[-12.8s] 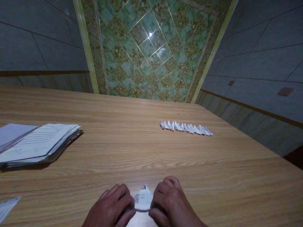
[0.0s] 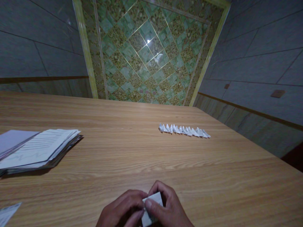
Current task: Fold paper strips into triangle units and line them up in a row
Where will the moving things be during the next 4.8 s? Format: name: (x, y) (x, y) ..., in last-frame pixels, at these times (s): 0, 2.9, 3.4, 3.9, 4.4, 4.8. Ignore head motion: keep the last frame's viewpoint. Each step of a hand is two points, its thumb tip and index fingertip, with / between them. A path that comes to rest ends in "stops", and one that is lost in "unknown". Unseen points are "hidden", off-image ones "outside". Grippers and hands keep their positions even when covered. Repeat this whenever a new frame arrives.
folded white printed paper: (152, 207) (136, 203) (142, 208) (146, 202) (137, 211) (135, 214)
right hand: (147, 203)/(152, 203) (144, 202)/(150, 205) (146, 201)/(153, 206) (152, 188)/(151, 195) (145, 213)/(133, 205) (138, 220)/(140, 219)

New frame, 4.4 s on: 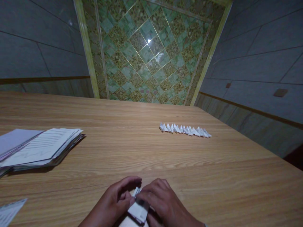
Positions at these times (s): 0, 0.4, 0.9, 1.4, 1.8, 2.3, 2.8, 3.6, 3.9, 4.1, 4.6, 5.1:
folded white printed paper: (139, 207) (136, 211) (136, 210) (133, 209) (134, 211) (134, 211) (135, 210) (137, 213) (135, 204) (133, 202) (137, 198) (142, 191)
left hand: (139, 197)/(141, 182) (126, 210)/(136, 205) (129, 211)/(129, 220) (127, 212)/(128, 216) (127, 208)/(126, 213) (127, 204)/(125, 210) (126, 203)/(124, 205) (137, 203)/(146, 194) (131, 199)/(139, 198) (129, 203)/(136, 200) (132, 195)/(129, 197) (135, 196)/(137, 195)
right hand: (146, 210)/(134, 202) (139, 217)/(141, 216) (136, 226)/(139, 213) (140, 204)/(140, 212) (140, 206)/(141, 210) (144, 201)/(145, 204) (143, 200)/(145, 198) (148, 197)/(147, 200) (147, 195)/(146, 193) (142, 209)/(142, 194) (143, 205)/(142, 201) (152, 192)/(147, 197)

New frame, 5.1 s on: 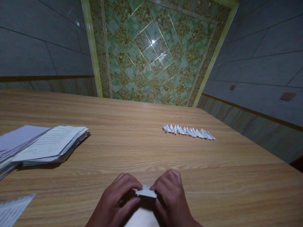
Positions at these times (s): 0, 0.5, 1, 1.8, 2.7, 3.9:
folded white printed paper: (146, 192) (143, 205) (142, 199) (140, 198) (143, 197) (140, 197)
left hand: (139, 196)/(141, 195) (140, 204)/(137, 214) (136, 206)/(135, 212) (134, 201)/(135, 207) (138, 199)/(142, 199) (133, 208)/(143, 196)
right hand: (156, 193)/(152, 198) (149, 199)/(148, 208) (147, 204)/(150, 210) (145, 196)/(147, 197) (145, 194)/(149, 195) (142, 200)/(143, 205)

